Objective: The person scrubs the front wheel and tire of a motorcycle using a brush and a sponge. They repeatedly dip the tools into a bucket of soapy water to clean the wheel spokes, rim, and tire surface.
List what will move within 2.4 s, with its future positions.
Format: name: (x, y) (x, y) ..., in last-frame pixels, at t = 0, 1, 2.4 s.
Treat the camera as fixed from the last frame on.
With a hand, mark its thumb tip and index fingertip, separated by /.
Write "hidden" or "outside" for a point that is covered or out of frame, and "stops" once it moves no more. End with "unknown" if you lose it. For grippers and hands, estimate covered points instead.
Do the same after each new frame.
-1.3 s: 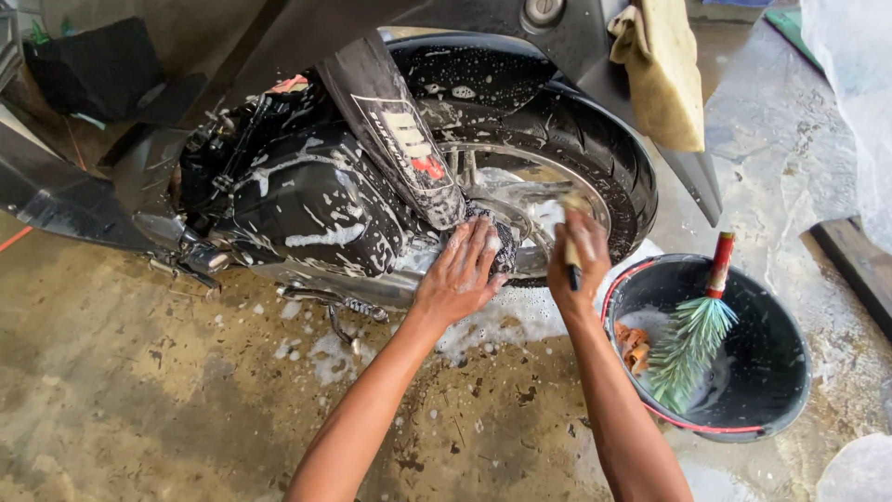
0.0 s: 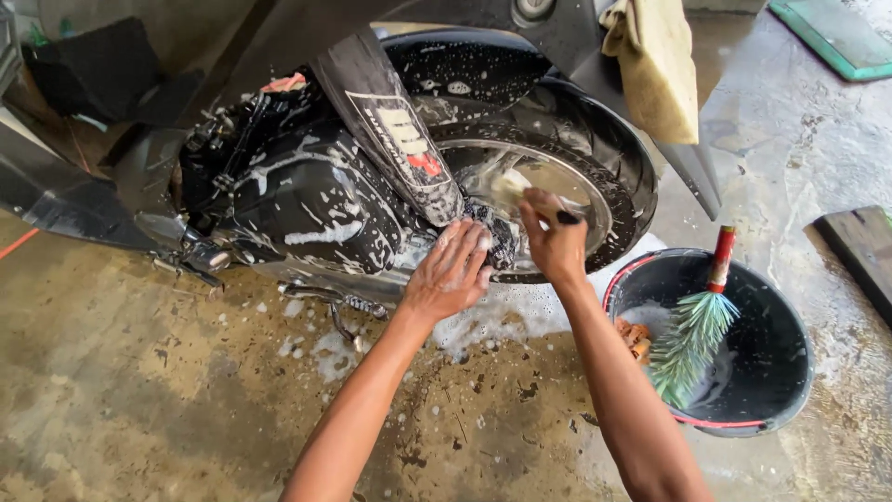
small wooden brush with black-tipped handle: (541, 201) (557, 236) (559, 240)
right hand: (519, 205)/(525, 190) (534, 223)/(534, 215) (542, 226)/(542, 218)

